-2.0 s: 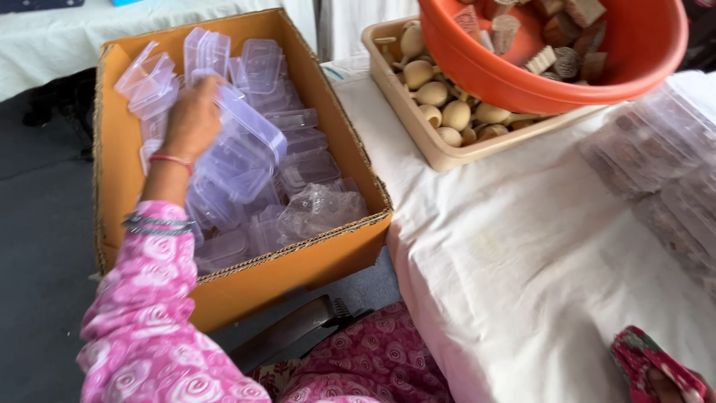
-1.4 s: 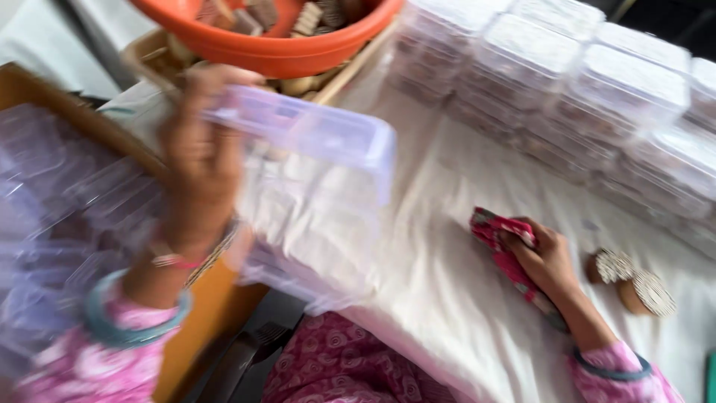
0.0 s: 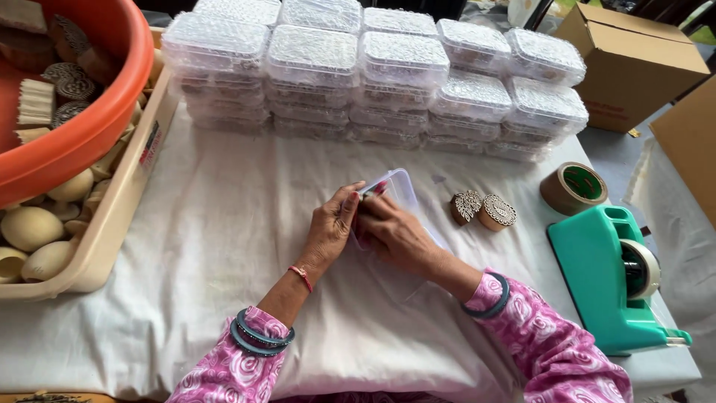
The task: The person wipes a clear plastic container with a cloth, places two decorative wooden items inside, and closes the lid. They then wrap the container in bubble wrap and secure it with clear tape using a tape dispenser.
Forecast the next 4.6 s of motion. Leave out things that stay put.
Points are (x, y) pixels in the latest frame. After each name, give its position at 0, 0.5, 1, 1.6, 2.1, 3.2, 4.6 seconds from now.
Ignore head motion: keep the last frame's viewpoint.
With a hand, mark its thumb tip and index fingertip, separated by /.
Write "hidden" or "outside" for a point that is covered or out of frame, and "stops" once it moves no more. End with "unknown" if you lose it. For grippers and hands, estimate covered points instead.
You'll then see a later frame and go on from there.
clear plastic container with hinged lid: (397, 204) (381, 210) (383, 210) (376, 220) (376, 223) (400, 189) (377, 208)
red patterned cloth: (375, 207) (394, 216) (378, 256) (374, 214) (391, 208) (378, 175) (426, 211)
left hand: (358, 195)/(363, 184) (367, 201)/(372, 184) (354, 193)/(357, 183) (349, 193)/(349, 181) (359, 201)/(359, 183) (368, 179)/(361, 145) (347, 173)/(345, 164)
right hand: (364, 237)/(355, 219) (389, 214)/(400, 202) (365, 255)/(350, 237) (376, 243)/(363, 227) (380, 228)/(386, 213) (371, 199)/(375, 177) (413, 180)/(402, 172)

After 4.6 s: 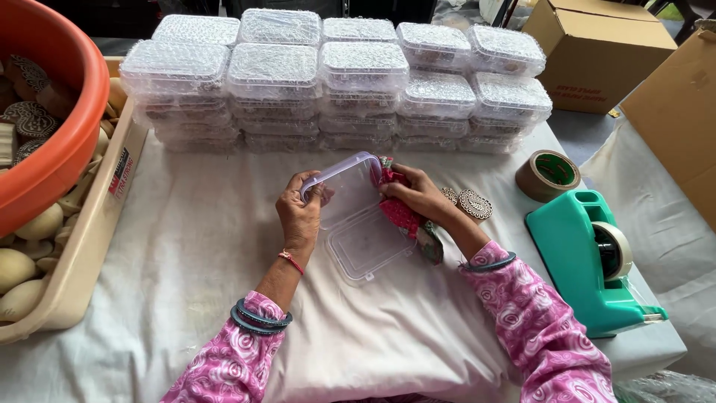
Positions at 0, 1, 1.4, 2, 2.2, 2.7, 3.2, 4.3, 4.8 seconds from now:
clear plastic container with hinged lid: (356, 215) (343, 205) (350, 223) (333, 212) (336, 213) (339, 214) (344, 210) (358, 189) (365, 189)
red patterned cloth: (405, 213) (448, 176) (407, 177) (360, 222) (361, 201) (380, 200) (407, 224) (362, 207) (353, 214)
left hand: (322, 183)/(320, 174) (318, 187)/(307, 168) (322, 207)/(315, 159) (309, 205)/(312, 159) (308, 201)/(317, 159) (305, 200)/(312, 150) (311, 190)/(306, 153) (366, 244)/(374, 220) (363, 255)/(370, 223)
right hand: (389, 183)/(378, 176) (439, 139)/(437, 135) (408, 162)/(409, 145) (367, 248)/(359, 230) (363, 218)/(367, 205) (376, 221)/(384, 206) (398, 221)/(393, 210) (357, 229)/(359, 207) (353, 243)/(356, 225)

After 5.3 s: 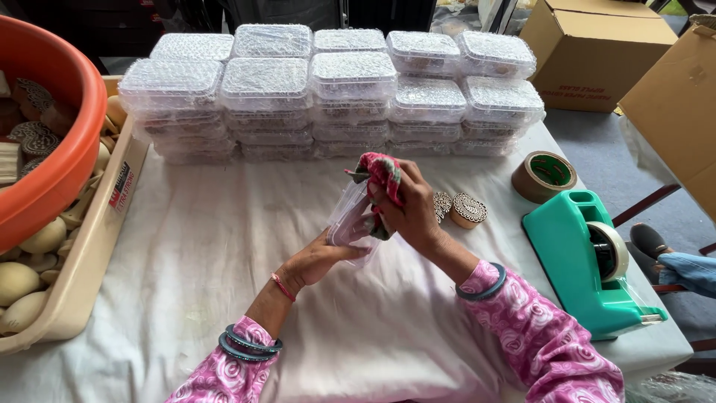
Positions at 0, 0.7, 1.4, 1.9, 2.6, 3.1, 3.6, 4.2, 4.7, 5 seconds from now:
clear plastic container with hinged lid: (352, 215) (350, 212) (340, 191) (358, 213) (373, 191) (352, 208) (360, 209) (344, 207) (338, 189) (364, 193)
red patterned cloth: (380, 188) (375, 188) (352, 228) (405, 194) (429, 184) (423, 219) (350, 235) (383, 211) (384, 234) (391, 238)
left hand: (365, 250)/(369, 201) (331, 196)/(353, 183) (321, 204)/(305, 181) (351, 249)/(316, 159) (343, 210)/(337, 195) (353, 222)/(333, 197) (359, 229)/(348, 208) (350, 223)/(335, 205) (324, 203)/(318, 184) (348, 217)/(353, 202)
right hand: (372, 189)/(372, 167) (374, 201)/(374, 178) (359, 248)/(353, 210) (396, 195)/(394, 181) (422, 164)/(420, 155) (418, 193)/(417, 184) (365, 247)/(349, 213) (400, 207)/(389, 181) (382, 207)/(384, 211) (393, 195)/(390, 200)

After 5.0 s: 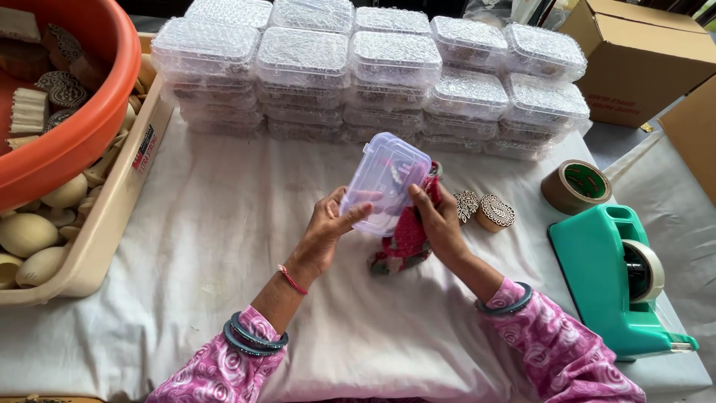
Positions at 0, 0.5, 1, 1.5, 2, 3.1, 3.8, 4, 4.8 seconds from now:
clear plastic container with hinged lid: (386, 185) (353, 212) (355, 199) (331, 186) (350, 187) (383, 203) (386, 214) (391, 210) (374, 209)
red patterned cloth: (408, 233) (381, 216) (397, 220) (347, 230) (405, 215) (419, 193) (413, 222) (427, 207) (409, 211)
left hand: (369, 208)/(373, 193) (355, 192)/(354, 179) (327, 180)/(338, 173) (287, 181)/(319, 172) (328, 197)/(323, 170) (384, 229)/(370, 199) (388, 237)/(377, 206) (388, 236)/(376, 207) (368, 218)/(356, 193)
right hand: (415, 189)/(411, 194) (371, 238)/(379, 202) (402, 195)/(395, 185) (361, 264)/(352, 233) (411, 191)/(410, 190) (450, 171)/(451, 159) (417, 190)/(417, 182) (453, 162)/(442, 173) (414, 184)/(415, 171)

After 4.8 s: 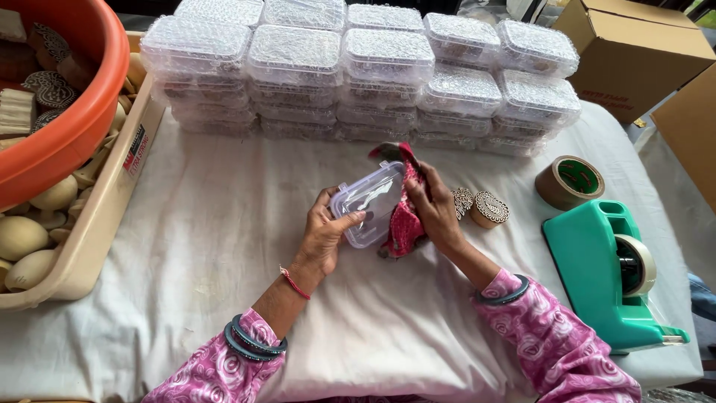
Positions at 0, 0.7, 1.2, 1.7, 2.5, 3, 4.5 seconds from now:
clear plastic container with hinged lid: (369, 205) (377, 203) (370, 176) (365, 200) (335, 178) (338, 188) (347, 201)
red patterned cloth: (404, 207) (383, 235) (387, 242) (404, 244) (382, 240) (404, 240) (404, 202)
left hand: (363, 214)/(351, 189) (369, 210)/(368, 194) (345, 190)/(349, 172) (358, 193)/(339, 154) (313, 181)/(307, 178) (330, 192)/(298, 174) (342, 232)/(319, 153)
right hand: (409, 180)/(410, 167) (378, 229)/(380, 209) (401, 196)/(392, 185) (392, 213)/(392, 187) (378, 235)/(378, 204) (397, 219)/(391, 202) (400, 212)/(397, 196)

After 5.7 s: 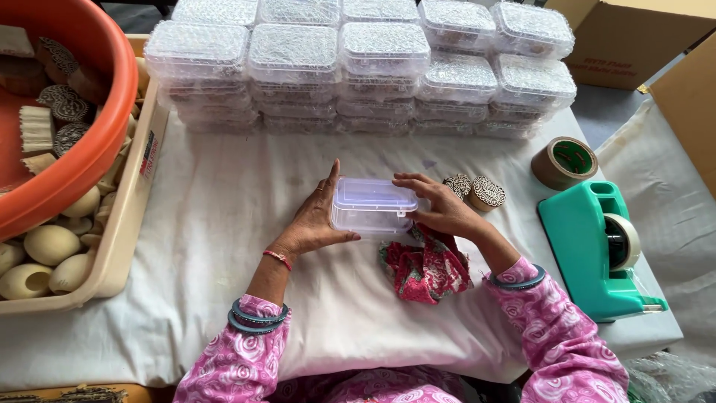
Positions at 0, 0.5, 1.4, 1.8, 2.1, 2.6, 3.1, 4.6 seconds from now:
oval carved wooden block: (487, 194) (487, 194) (485, 189) (467, 186) (429, 196) (397, 207) (396, 211) hidden
leaf-shaped carved wooden block: (458, 187) (458, 187) (458, 187) (458, 187) (458, 187) (458, 187) (446, 187) (370, 202)
left hand: (359, 241)/(334, 159) (371, 244)/(359, 171) (361, 258)/(353, 182) (368, 254)/(353, 180) stops
right hand: (403, 220)/(390, 183) (419, 169)/(413, 175) (481, 207)/(490, 161) (466, 202)/(479, 157) (424, 213)/(436, 169) (389, 224)/(405, 198) (444, 183)/(452, 168) (370, 216)/(389, 199)

